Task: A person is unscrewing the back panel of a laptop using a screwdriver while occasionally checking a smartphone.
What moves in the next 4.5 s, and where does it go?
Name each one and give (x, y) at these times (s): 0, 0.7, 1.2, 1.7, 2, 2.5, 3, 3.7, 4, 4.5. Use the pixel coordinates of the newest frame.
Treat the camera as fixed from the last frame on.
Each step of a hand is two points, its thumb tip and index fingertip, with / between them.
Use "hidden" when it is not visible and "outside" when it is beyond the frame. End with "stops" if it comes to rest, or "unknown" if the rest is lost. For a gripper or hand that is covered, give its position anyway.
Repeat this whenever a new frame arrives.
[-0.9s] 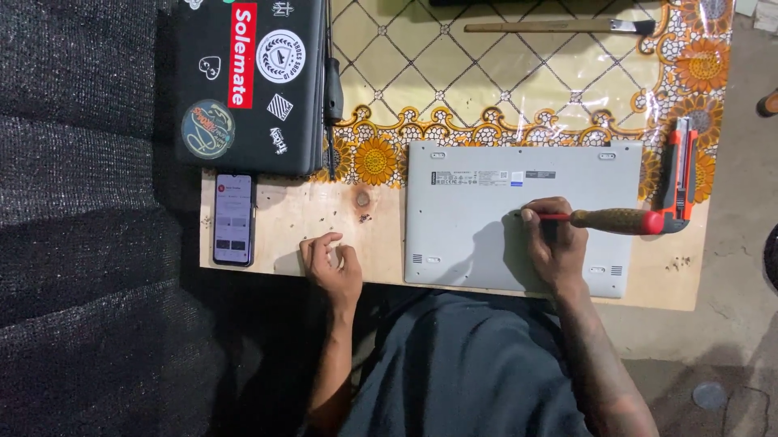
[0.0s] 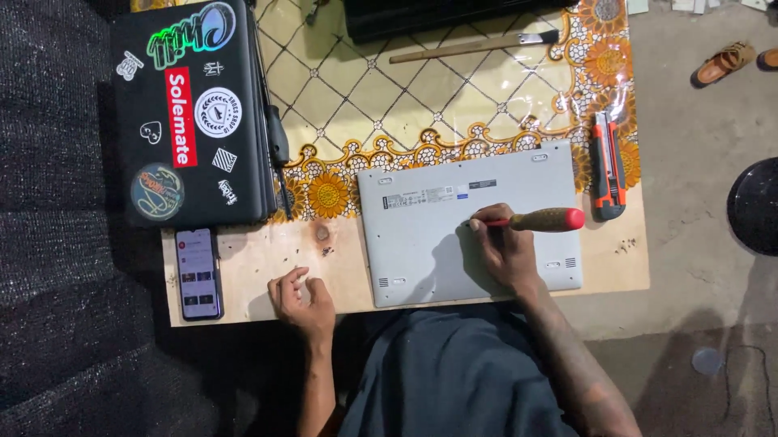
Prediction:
left hand: (310, 283)/(309, 273) (229, 298)/(161, 287) (236, 300)/(173, 276) (240, 295)/(174, 297) (241, 296)/(184, 300) (237, 297)/(180, 279) (238, 296)/(186, 288) (240, 295)/(185, 297) stops

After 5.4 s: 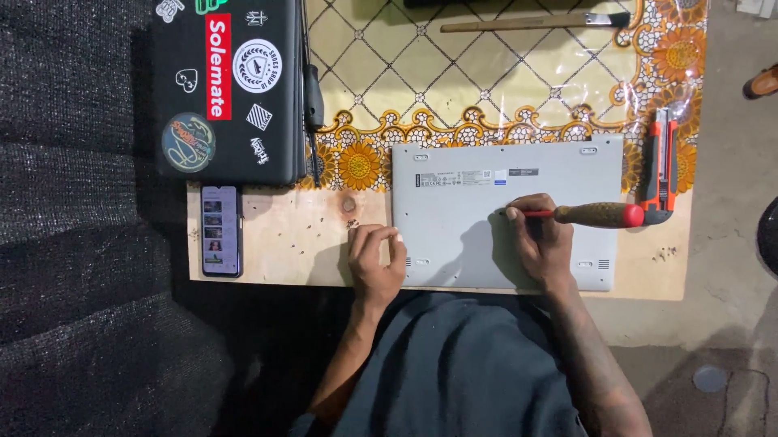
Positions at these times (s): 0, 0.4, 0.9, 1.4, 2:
left hand: (393, 235)/(398, 233) (405, 240)/(409, 241) (367, 239)/(370, 234) (233, 274)/(213, 256) (218, 273)/(206, 250)
right hand: (512, 212)/(510, 208) (510, 217)/(522, 196) (510, 221)/(511, 205) stops

